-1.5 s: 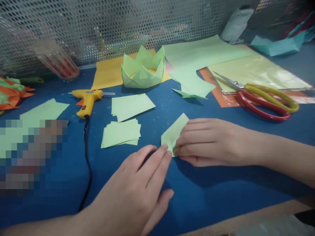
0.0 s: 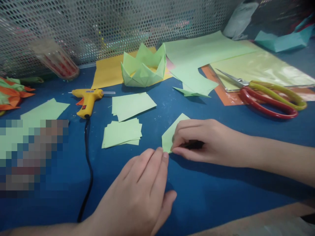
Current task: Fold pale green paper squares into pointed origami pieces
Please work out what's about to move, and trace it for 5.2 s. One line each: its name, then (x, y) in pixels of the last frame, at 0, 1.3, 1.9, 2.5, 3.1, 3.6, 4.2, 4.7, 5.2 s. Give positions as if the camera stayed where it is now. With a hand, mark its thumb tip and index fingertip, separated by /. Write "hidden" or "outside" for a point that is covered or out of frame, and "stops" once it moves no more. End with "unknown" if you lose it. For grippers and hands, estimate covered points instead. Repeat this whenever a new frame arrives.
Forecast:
pale green folded origami paper: (171, 134) (171, 136) (172, 138) (172, 137) (174, 141) (195, 149) (203, 163) stops
left hand: (173, 187)/(168, 158) (172, 186)/(168, 161) (173, 186)/(168, 162) (186, 203)/(181, 172) (167, 195)/(186, 173) (179, 209)/(188, 174) (172, 199)/(188, 176) stops
right hand: (176, 149)/(181, 156) (175, 146)/(181, 151) (180, 140)/(180, 142) (179, 139)/(180, 142) (178, 142)/(174, 137) (178, 134)/(167, 124) (180, 146)/(180, 153) (175, 144)/(176, 149) (175, 145)/(177, 150)

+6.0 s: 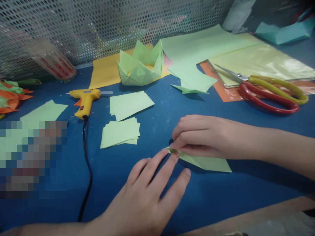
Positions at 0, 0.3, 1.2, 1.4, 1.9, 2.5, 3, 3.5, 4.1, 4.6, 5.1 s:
pale green folded origami paper: (203, 161) (203, 162) (203, 161) (203, 161) (204, 162) (203, 160) (203, 161) (203, 162) (202, 157) (189, 154) (174, 153)
left hand: (181, 216)/(186, 172) (178, 212)/(185, 172) (167, 193)/(185, 170) (166, 194)/(185, 171) (172, 202)/(185, 170) (176, 206)/(185, 170) (178, 213)/(186, 171) (177, 209)/(186, 171) (183, 226)/(187, 166) (178, 214)/(174, 164) outside/(167, 162)
right hand: (179, 150)/(177, 153) (184, 152)/(179, 156) (184, 152)/(173, 151) (184, 152)/(176, 153) (184, 152)/(180, 155) (189, 151)/(182, 154) (191, 153)/(186, 157) (190, 153)/(183, 155) (197, 143)/(203, 151) (194, 145)/(208, 140) (185, 176)/(183, 172)

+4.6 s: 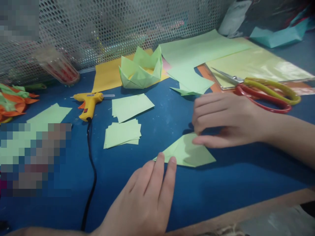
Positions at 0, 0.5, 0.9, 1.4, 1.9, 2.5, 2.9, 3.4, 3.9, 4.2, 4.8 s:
pale green folded origami paper: (187, 152) (173, 151) (172, 164) (171, 146) (173, 164) (169, 157) (174, 147) (179, 154) (175, 153) (175, 154) (174, 160)
left hand: (178, 208)/(173, 162) outside/(167, 160) (189, 222)/(166, 168) outside/(170, 172) outside/(170, 172) (171, 211)/(170, 173) (164, 207)/(171, 172) (192, 233)/(173, 171) (172, 208)/(182, 181) (185, 214)/(192, 193) (191, 215)/(201, 200)
right hand: (191, 142)/(205, 138) (184, 171)/(182, 169) (184, 170)/(175, 169) (187, 172)/(174, 172) (189, 169)/(179, 169) (191, 173)/(184, 173) (182, 164)/(180, 167) (182, 149)/(190, 141) (182, 145)/(192, 142) (178, 151)/(174, 136) (174, 145)/(170, 133)

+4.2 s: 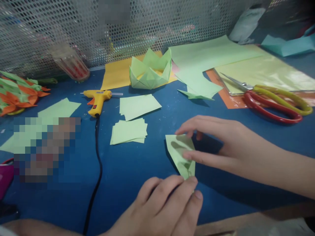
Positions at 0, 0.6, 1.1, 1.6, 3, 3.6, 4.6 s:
pale green folded origami paper: (182, 154) (180, 160) (181, 166) (179, 167) (184, 171) (187, 171) (188, 172)
left hand: (190, 213)/(196, 194) (195, 216)/(205, 202) (196, 218)/(214, 209) (198, 224)/(209, 208) (195, 228)/(186, 179) outside/(178, 164) outside/(178, 164)
right hand: (186, 151)/(181, 137) (182, 146)/(178, 134) (179, 148)/(176, 140) (182, 149)/(177, 153) (183, 157)/(178, 159) (190, 154)/(180, 161) (189, 154)/(186, 160)

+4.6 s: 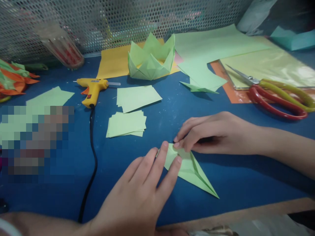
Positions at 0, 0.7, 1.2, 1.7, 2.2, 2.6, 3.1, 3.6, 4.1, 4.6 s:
pale green folded origami paper: (188, 167) (187, 163) (184, 165) (183, 162) (183, 158) (184, 157) (184, 157) (185, 160) (184, 159) (185, 162)
left hand: (188, 231)/(178, 159) outside/(172, 155) (163, 151)/(172, 151) (165, 147)/(171, 148) (166, 149)/(166, 154) (170, 146)/(166, 153) (168, 145)/(166, 152) (163, 151)/(161, 157) (166, 150)/(161, 157) (170, 149)/(168, 159)
right hand: (191, 148)/(188, 154) (191, 160)/(175, 133) (182, 157)/(177, 150) (172, 151)/(186, 151) (176, 146)/(174, 149) (178, 146)/(174, 150) (178, 144)/(175, 148) (176, 145)/(174, 151) (180, 150)/(169, 143) (175, 148)/(181, 153)

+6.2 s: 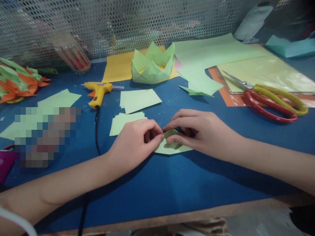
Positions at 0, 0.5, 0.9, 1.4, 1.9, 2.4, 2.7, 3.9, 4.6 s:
pale green folded origami paper: (173, 145) (172, 144) (170, 145) (170, 145) (171, 145) (171, 145) (173, 143) (177, 140) (176, 141)
left hand: (162, 135)/(161, 140) (156, 138)/(160, 141) (158, 137)/(161, 140) (157, 139)/(157, 142) (156, 139)/(157, 142) (156, 140)/(159, 142) (158, 141)/(159, 142) (159, 142)/(158, 143) (156, 140)/(159, 144)
right hand: (170, 135)/(167, 133) (172, 132)/(167, 137) (173, 136)/(168, 140) (174, 136)/(169, 139) (176, 139)/(168, 140) (177, 137)/(170, 141) (181, 133)/(172, 137) (180, 129)/(175, 132) (187, 136)/(174, 135)

